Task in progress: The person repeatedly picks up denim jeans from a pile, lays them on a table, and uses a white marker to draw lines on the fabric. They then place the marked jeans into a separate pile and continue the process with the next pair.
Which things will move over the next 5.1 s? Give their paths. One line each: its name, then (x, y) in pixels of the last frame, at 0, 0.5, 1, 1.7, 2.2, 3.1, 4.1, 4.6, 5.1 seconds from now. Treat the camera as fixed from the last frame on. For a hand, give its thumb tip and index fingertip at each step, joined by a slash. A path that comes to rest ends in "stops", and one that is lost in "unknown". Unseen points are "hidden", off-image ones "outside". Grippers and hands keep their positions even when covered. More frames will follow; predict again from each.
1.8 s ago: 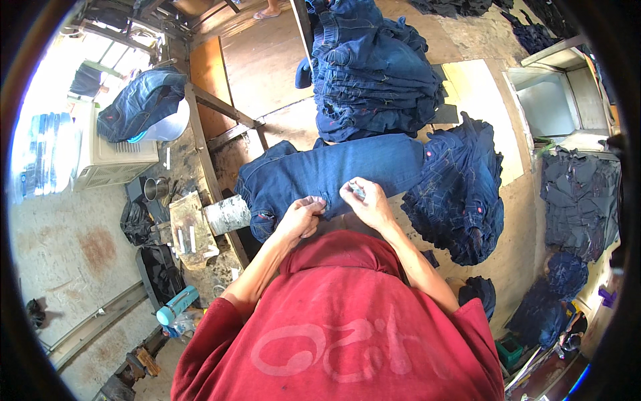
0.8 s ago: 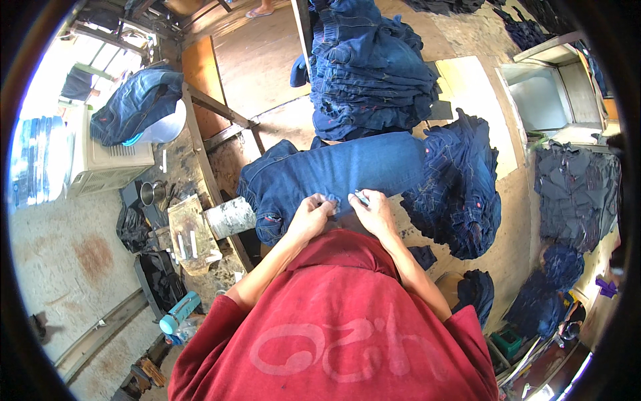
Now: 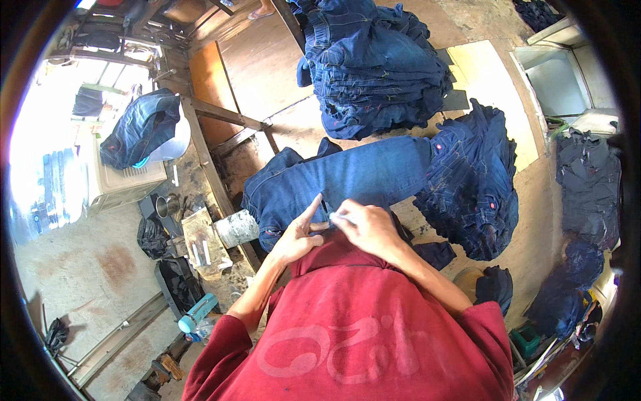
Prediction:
blue denim jeans: (335, 180) (341, 184) (423, 163) (386, 25) (385, 48) (368, 49) stops
blue denim jeans: (479, 182) (479, 182) (479, 182) (479, 182) (487, 187) (344, 188) (389, 176) (365, 181) (373, 186)
small white marker: (339, 217) (451, 183) (514, 168) (550, 171) (512, 216) (407, 222) (529, 179) (310, 208) (344, 191)
left hand: (320, 242)/(320, 196) (253, 188)/(241, 202) (353, 149)/(341, 143) (317, 6)/outside (338, 71)/(336, 53) (293, 177)/(301, 176) (424, 204)/(433, 170) (433, 210)/(433, 185) (326, 206)/(310, 172)
right hand: (342, 216)/(348, 215) (437, 170)/(434, 183) (508, 151)/(503, 157) (539, 174)/(542, 171) (504, 219)/(513, 218) (393, 211)/(399, 212) (518, 152)/(518, 168) (311, 197)/(296, 191) (515, 125)/(508, 131)

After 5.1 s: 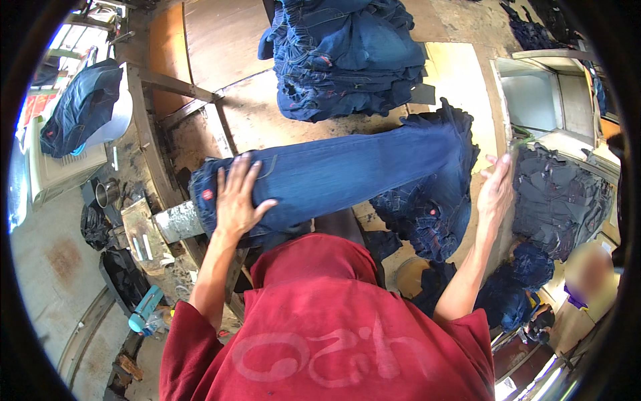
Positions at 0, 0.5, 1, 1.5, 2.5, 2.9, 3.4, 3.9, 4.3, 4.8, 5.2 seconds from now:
blue denim jeans: (325, 178) (306, 183) (292, 184) (295, 185) (298, 186) (299, 185) (298, 186) (292, 186) (285, 188) (282, 181) (280, 175)
small white marker: (294, 191) (331, 175) (324, 153) (328, 157) (333, 160) (335, 159) (335, 165) (309, 168) (285, 172) (255, 177) (258, 174)
left hand: (274, 202)/(258, 163) (358, 150)/(326, 140) (353, 130)/(327, 133) (352, 129)/(329, 135) (353, 128)/(331, 136) (352, 127)/(330, 135) (351, 126)/(330, 134) (238, 165)/(232, 160) (261, 173)/(250, 160) (258, 167)/(254, 157) (260, 168)/(258, 159)
right hand: (499, 152)/(486, 152) (330, 186)/(335, 175) (325, 163)/(325, 156) (330, 168)/(330, 161) (334, 169)/(334, 169) (334, 167)/(336, 170) (334, 172)/(337, 172) (391, 180)/(390, 197) (410, 167)/(409, 177) (257, 184)/(256, 176) (258, 183)/(257, 179)

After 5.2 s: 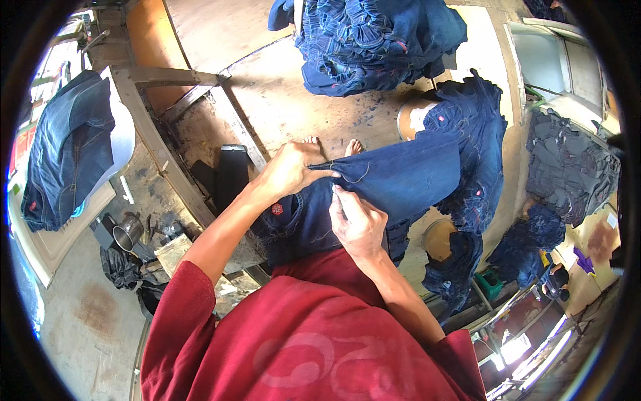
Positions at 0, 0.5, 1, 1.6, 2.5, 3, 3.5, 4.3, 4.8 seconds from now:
small white marker: (335, 187) (337, 193) (339, 185) (341, 185) (345, 193) (346, 193) (348, 195) (342, 194) (368, 208)
left hand: (332, 178)/(326, 166) (332, 177)/(321, 167) (334, 175)/(320, 166) (333, 174)/(319, 166) (335, 169)/(315, 165) (333, 168)/(316, 165) (334, 167)/(316, 164) (335, 168)/(316, 166) (309, 193)/(277, 169)
right hand: (336, 199)/(336, 194) (337, 200)/(337, 193) (341, 198)/(341, 194) (342, 198)/(343, 193) (347, 206)/(346, 203) (349, 204)/(348, 200) (349, 206)/(349, 201) (345, 205)/(344, 203) (367, 213)/(369, 204)

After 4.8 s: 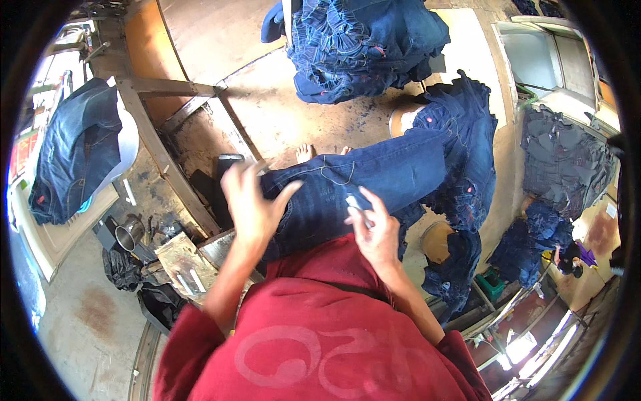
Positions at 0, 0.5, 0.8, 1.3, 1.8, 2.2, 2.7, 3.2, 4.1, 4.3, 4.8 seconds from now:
small white marker: (355, 204) (401, 205) (385, 203) (376, 213) (377, 210) (377, 211) (375, 211) (376, 212) (367, 241) (340, 251) (343, 250)
left hand: (298, 190)/(268, 168) (282, 246)/(287, 226) (313, 230)/(319, 216) (321, 251)/(322, 231) (321, 255)/(323, 230) (316, 254)/(317, 227) (313, 255)/(316, 228) (313, 255)/(316, 231) (317, 261)/(319, 233) stops
right hand: (354, 208)/(356, 199) (396, 204)/(394, 198) (365, 198)/(375, 212) (362, 208)/(367, 222) (362, 206)/(364, 218) (361, 206)/(363, 217) (360, 208)/(360, 217) (359, 208)/(362, 221) (354, 248)/(360, 253) (343, 251)/(350, 255) (344, 250)/(355, 253)

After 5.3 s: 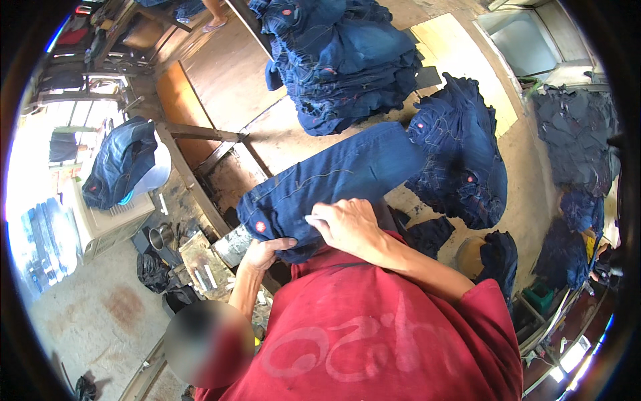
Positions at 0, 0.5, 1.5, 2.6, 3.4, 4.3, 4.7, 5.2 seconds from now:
blue denim jeans: (330, 182) (332, 172) (335, 179) (335, 179) (333, 186) (393, 135) (334, 175) (333, 187)
small white marker: (314, 219) (379, 168) (394, 167) (397, 169) (418, 177) (407, 186) (331, 243) (375, 194)
left hand: (290, 243)/(290, 216) (348, 184)/(340, 176) (364, 181)/(369, 189) (362, 193)/(367, 190) (248, 187)/(239, 184) (351, 128)/(370, 124) (300, 233)/(303, 222) (282, 167)/(258, 153)
right hand: (318, 212)/(326, 211) (374, 169)/(382, 162) (379, 168)/(382, 169) (379, 172)/(381, 174) (417, 154)/(413, 163) (389, 192)/(406, 182) (323, 256)/(328, 246) (370, 196)/(376, 196)

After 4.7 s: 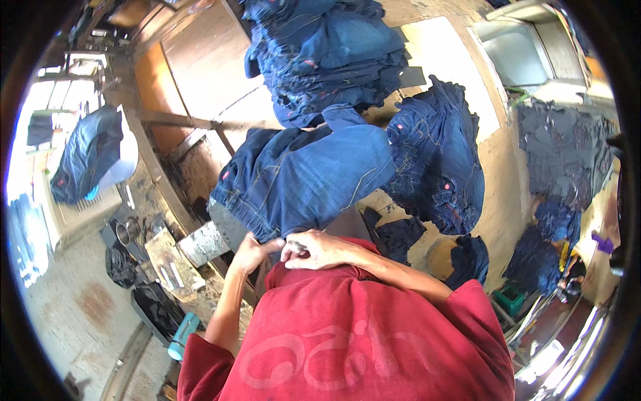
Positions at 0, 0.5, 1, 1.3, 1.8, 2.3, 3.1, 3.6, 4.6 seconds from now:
blue denim jeans: (306, 175) (304, 189) (289, 186) (289, 185) (290, 185) (290, 185) (291, 185) (293, 186) (291, 180)
small white marker: (298, 248) (347, 198) (286, 187) (287, 187) (288, 185) (295, 193) (299, 197) (299, 195) (327, 189)
left hand: (267, 234)/(271, 222) (250, 166)/(226, 149) (308, 134)/(292, 128) (300, 128)/(291, 121) (299, 127)/(292, 121) (300, 127)/(293, 121) (299, 128)/(290, 120) (300, 130)/(292, 123) (282, 212)/(274, 208)
right hand: (290, 261)/(295, 250) (342, 201)/(348, 200) (287, 192)/(285, 189) (290, 194)/(288, 191) (291, 193)/(290, 192) (297, 199)/(297, 200) (299, 198)/(299, 200) (301, 198)/(301, 196) (311, 189)/(320, 187)

